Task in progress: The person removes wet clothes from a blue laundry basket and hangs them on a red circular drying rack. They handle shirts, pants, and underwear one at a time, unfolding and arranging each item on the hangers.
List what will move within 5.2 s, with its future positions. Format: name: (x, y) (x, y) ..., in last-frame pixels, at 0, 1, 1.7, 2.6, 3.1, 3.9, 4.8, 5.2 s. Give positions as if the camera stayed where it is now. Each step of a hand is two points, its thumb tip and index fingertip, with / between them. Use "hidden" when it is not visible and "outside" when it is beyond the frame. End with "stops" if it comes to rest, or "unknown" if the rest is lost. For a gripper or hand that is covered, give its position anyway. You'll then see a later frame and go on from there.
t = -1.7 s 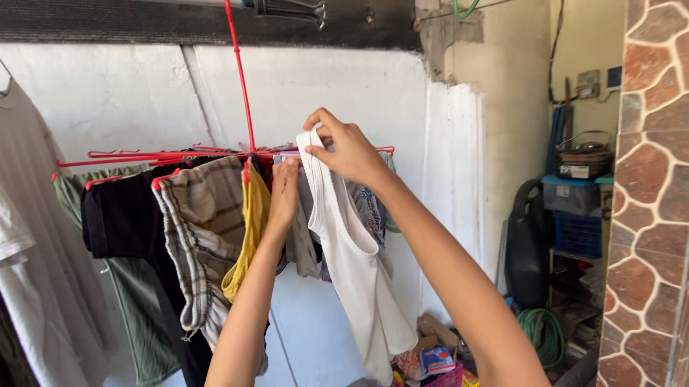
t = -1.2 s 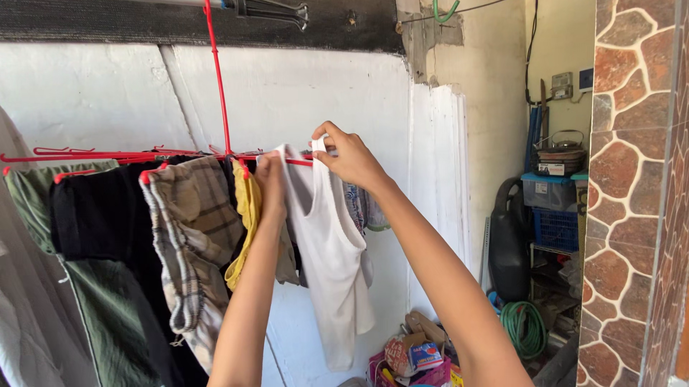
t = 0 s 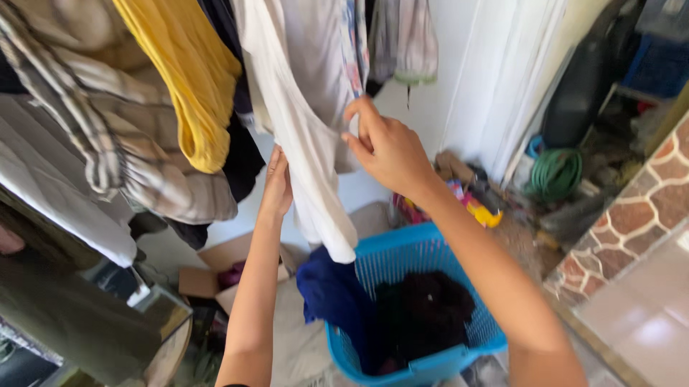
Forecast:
dark maroon garment: (428, 310) (424, 339) (402, 344) (388, 354) (388, 354) (388, 354) hidden hidden
dark grey garment: hidden hidden (422, 294) (388, 309) (389, 321) (389, 321) (389, 321) hidden
navy blue garment: hidden hidden hidden (430, 303) (431, 301) (429, 306) (433, 295) (416, 276)
left hand: (286, 148)/(291, 133) (388, 296)/(384, 290) (374, 301)/(368, 293) (376, 301)/(368, 292) (387, 298)/(379, 289) (389, 291)/(380, 282) (383, 276)/(379, 263) (362, 246)/(362, 231)
right hand: (345, 140)/(353, 123) (409, 324)/(416, 283) (388, 315)/(378, 312) (383, 309)/(381, 314) (419, 328)/(439, 301) (421, 326)/(432, 308) (424, 289)/(425, 270) (413, 280)/(420, 255)

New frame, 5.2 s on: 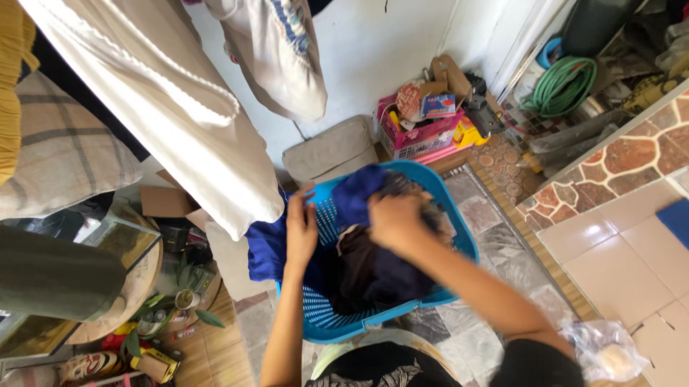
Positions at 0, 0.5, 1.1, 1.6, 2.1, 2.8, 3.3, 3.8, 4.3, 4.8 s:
olive green underwear: hidden hidden hidden hidden hidden hidden (374, 249) (349, 239) (355, 236) (370, 244)
navy blue garment: (377, 231) (345, 299) (345, 299) (345, 299) (345, 299) (345, 299) hidden hidden hidden hidden
tan garment: (425, 210) (374, 261) (380, 249) (383, 241) (401, 274) stops
black and white striped garment: hidden (339, 255) (339, 255) (339, 255) (348, 249) (362, 264) (367, 305) stops
left hand: (313, 203)/(311, 186) (323, 234)/(325, 224) (326, 233)/(327, 226) (324, 235)/(325, 228) (333, 237)/(334, 229) (333, 229)/(336, 220) (326, 219)/(330, 210) (345, 230)/(352, 224) (317, 212)/(328, 217) (353, 226)/(367, 226)
right hand: (374, 234)/(384, 206) (368, 262)/(370, 256) (366, 261)/(368, 256) (400, 212)/(400, 210) (365, 290)/(346, 280) (376, 239)/(373, 232) (371, 213)/(374, 209) (360, 233)/(365, 217) (397, 229)/(398, 222) (358, 245)/(361, 220)

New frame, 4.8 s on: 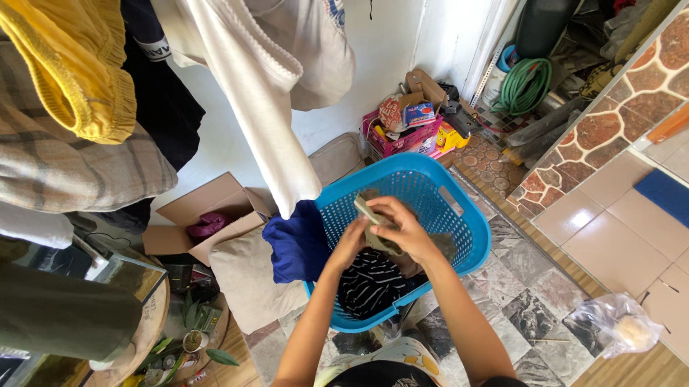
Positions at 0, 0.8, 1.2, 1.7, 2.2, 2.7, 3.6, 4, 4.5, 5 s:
olive green underwear: (382, 231) (359, 215) (380, 215) (396, 212) (426, 205) (393, 241) (418, 286) (444, 285) (505, 233) (556, 165)
left hand: (362, 220)/(375, 219) (328, 220)/(332, 203) (357, 226)/(340, 212) (393, 231)/(356, 201) (379, 230)/(388, 218) (366, 251)/(354, 220) (357, 281)/(365, 263) (396, 277)/(401, 243) (523, 235)/(502, 203) (502, 137)/(505, 144)
right hand: (372, 228)/(371, 205) (406, 211)/(394, 206) (413, 207)/(403, 184) (431, 201)/(418, 191) (460, 208)/(463, 160) (428, 217)/(422, 215) (492, 254)/(499, 261) (509, 271)/(512, 266) (482, 256)/(481, 233) (623, 152)/(597, 146)

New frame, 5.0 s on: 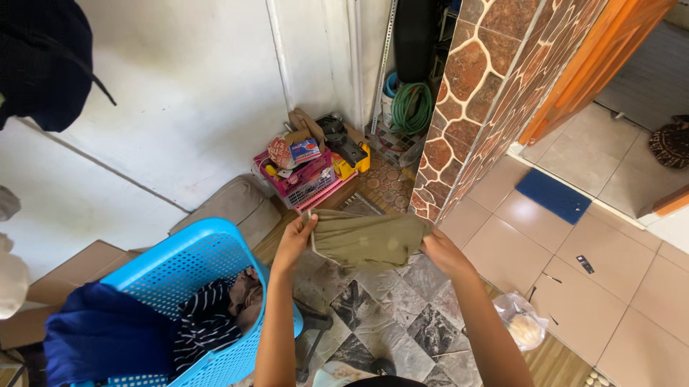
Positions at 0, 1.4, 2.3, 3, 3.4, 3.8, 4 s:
olive green underwear: (368, 239) (346, 126) (290, 113) (255, 136) (242, 115) (232, 129) (224, 138)
left hand: (313, 215)/(324, 218) (322, 180)/(315, 166) (286, 98)/(259, 107) (244, 100)/(233, 104) (217, 103)/(216, 111) (183, 125)/(182, 137) (164, 134)/(162, 150)
right hand: (419, 225)/(406, 215) (373, 76)/(371, 69) (306, 96)/(302, 101) (263, 150)/(256, 156) (248, 103)/(240, 117) (246, 99)/(248, 102) (259, 108)/(259, 111)

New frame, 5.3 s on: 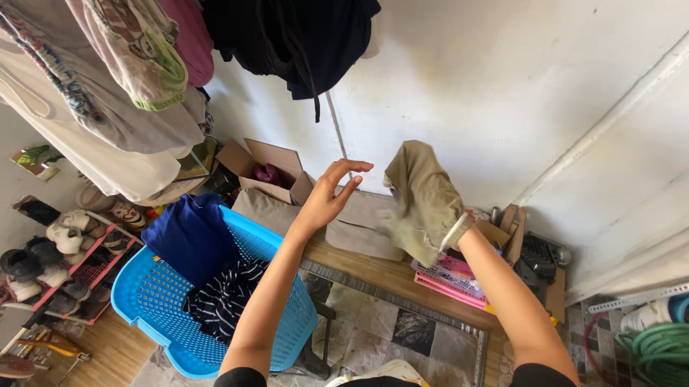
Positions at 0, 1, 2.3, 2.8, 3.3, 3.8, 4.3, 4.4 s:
olive green underwear: (423, 202) (417, 78) (271, 24) (243, 51) (264, 38) (261, 61) (202, 25) (215, 43)
left hand: (361, 176)/(370, 167) (255, 233)/(262, 185) outside outside outside outside outside outside
right hand: (406, 178)/(399, 179) (401, 27)/(370, 23) outside outside outside outside outside outside

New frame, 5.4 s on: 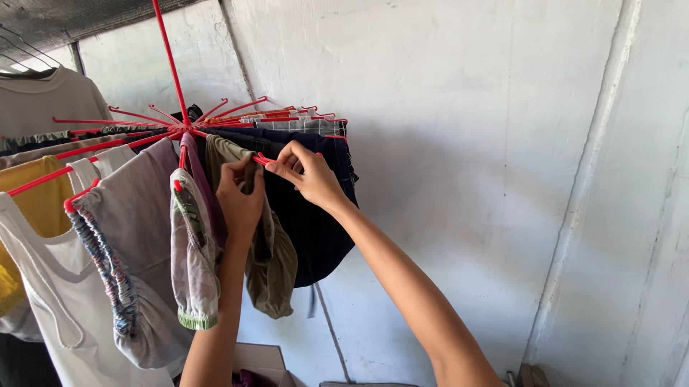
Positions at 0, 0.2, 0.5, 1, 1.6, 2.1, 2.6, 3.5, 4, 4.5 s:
olive green underwear: (266, 236) (274, 238) (281, 234) (278, 225) (279, 219) (263, 221) (279, 243) (284, 246) (301, 256) (296, 225)
left hand: (261, 170)/(249, 160) (273, 181)/(265, 181) (290, 193)/(284, 190) (225, 159)/(222, 151) (217, 152)/(207, 138) (220, 184)/(212, 175) (294, 183)/(293, 175) (297, 172)/(284, 164) (299, 171)/(285, 168) (327, 267)/(299, 241)
right hand: (267, 169)/(282, 168) (269, 169)/(281, 162) (273, 164)/(274, 161) (278, 176)/(284, 162) (288, 178)/(294, 173) (277, 208)/(282, 192) (288, 226)/(294, 229) (313, 272)/(325, 257) (348, 286)/(338, 275) (347, 343)/(347, 316)

